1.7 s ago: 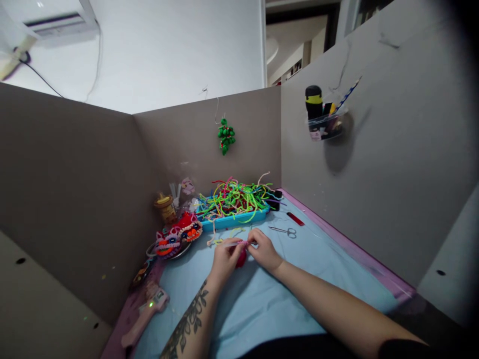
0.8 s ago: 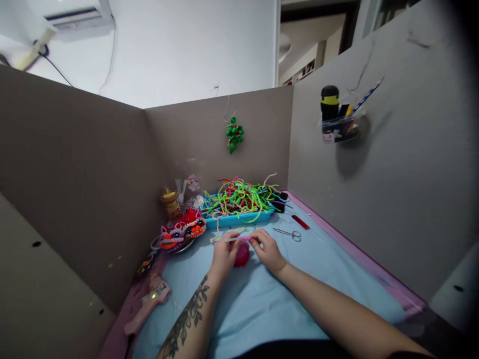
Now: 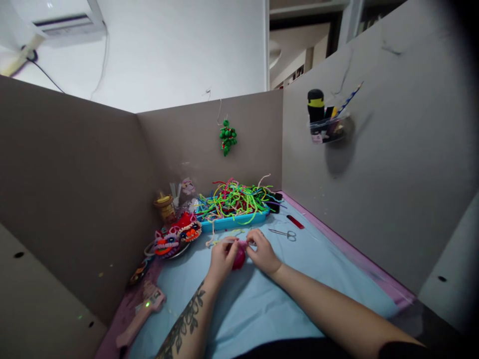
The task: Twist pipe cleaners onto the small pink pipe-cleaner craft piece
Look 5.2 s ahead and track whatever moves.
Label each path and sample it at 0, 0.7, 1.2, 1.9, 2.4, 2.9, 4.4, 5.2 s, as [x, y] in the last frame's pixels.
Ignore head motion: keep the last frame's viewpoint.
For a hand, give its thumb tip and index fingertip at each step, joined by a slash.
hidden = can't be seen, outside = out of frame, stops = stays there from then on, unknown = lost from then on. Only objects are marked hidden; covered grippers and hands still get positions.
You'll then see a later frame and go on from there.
left hand: [237, 242]/[240, 243] [233, 242]/[236, 240] [234, 240]/[235, 237] [230, 241]/[234, 240] [235, 240]/[235, 236] [233, 237]/[231, 233] [233, 236]/[237, 244] [237, 240]/[241, 242]

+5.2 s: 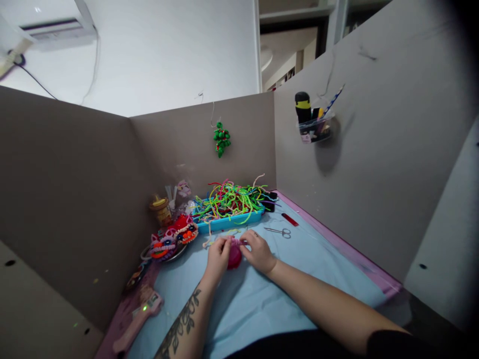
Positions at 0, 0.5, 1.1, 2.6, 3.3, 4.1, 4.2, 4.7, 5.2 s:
left hand: [233, 240]/[236, 242] [232, 241]/[236, 241] [234, 242]/[235, 239] [235, 241]/[226, 234] [236, 244]/[231, 235] [238, 245]/[233, 234] [238, 246]/[234, 234] [229, 238]/[221, 227] [234, 241]/[224, 225]

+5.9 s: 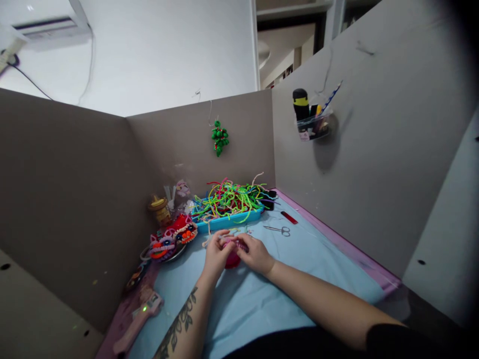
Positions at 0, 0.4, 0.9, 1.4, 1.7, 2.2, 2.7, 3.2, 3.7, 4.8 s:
left hand: [234, 242]/[228, 232] [228, 244]/[229, 233] [230, 246]/[233, 244] [231, 247]/[235, 238] [233, 248]/[236, 244] [232, 248]/[238, 244] [230, 247]/[234, 243] [232, 245]/[233, 244] [230, 246]/[232, 238] [229, 245]/[233, 244]

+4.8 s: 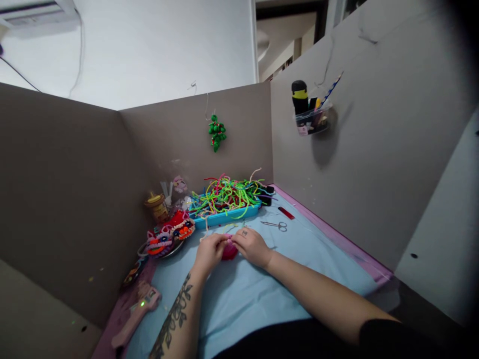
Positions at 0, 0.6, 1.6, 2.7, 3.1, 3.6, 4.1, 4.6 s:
small light pink pipe-cleaner piece: [228, 238] [224, 228] [224, 237] [232, 234] stops
left hand: [226, 241]/[229, 240] [220, 234]/[210, 220] [226, 238]/[223, 235] [227, 238]/[226, 233] [226, 238]/[225, 231] [227, 238]/[227, 235] [230, 240]/[232, 238] [232, 239]/[233, 237]
right hand: [233, 244]/[230, 240] [241, 232]/[237, 231] [233, 235]/[230, 233] [239, 231]/[241, 231] [237, 235]/[239, 234] [236, 237]/[236, 236] [235, 235]/[233, 232] [233, 238]/[232, 238]

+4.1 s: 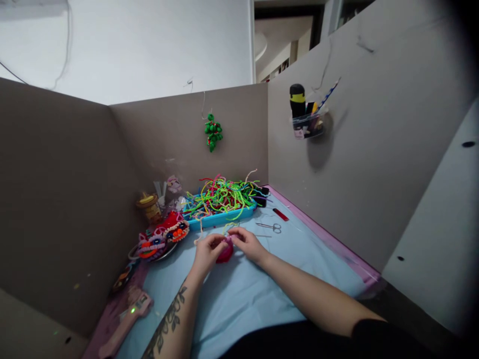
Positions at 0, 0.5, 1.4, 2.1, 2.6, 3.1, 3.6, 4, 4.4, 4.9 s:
small light pink pipe-cleaner piece: [228, 239] [228, 240] [221, 239] [216, 244] [214, 245] [214, 245] [215, 246] [215, 244] [215, 246] [223, 243]
left hand: [226, 243]/[227, 240] [228, 242]/[228, 240] [214, 235]/[213, 235] [205, 242]/[206, 240] [206, 242]/[207, 240] [208, 245]/[213, 242] [211, 250]/[215, 247] [212, 247]/[215, 247] [213, 249]/[214, 249] [223, 251]/[221, 251]
right hand: [231, 238]/[228, 234] [229, 240]/[228, 241] [232, 242]/[229, 234] [224, 243]/[219, 242] [217, 248]/[216, 245] [220, 246]/[218, 247] [221, 245]/[219, 246] [221, 245]/[219, 247] [222, 245]/[220, 247] [228, 241]/[228, 241]

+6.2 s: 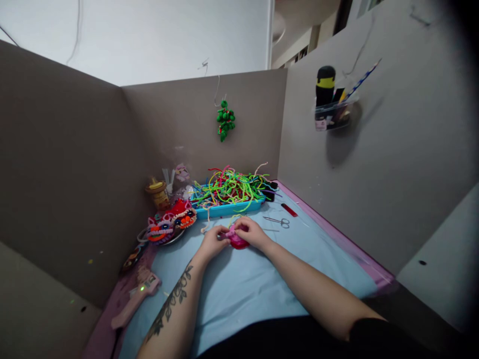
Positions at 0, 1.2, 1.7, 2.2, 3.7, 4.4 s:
left hand: [231, 240]/[231, 234] [233, 233]/[237, 231] [231, 232]/[235, 231] [229, 235]/[233, 234] [231, 233]/[235, 230] [229, 228]/[233, 227]
right hand: [238, 231]/[235, 231] [244, 224]/[242, 224] [243, 226]/[241, 227] [243, 227]/[241, 227] stops

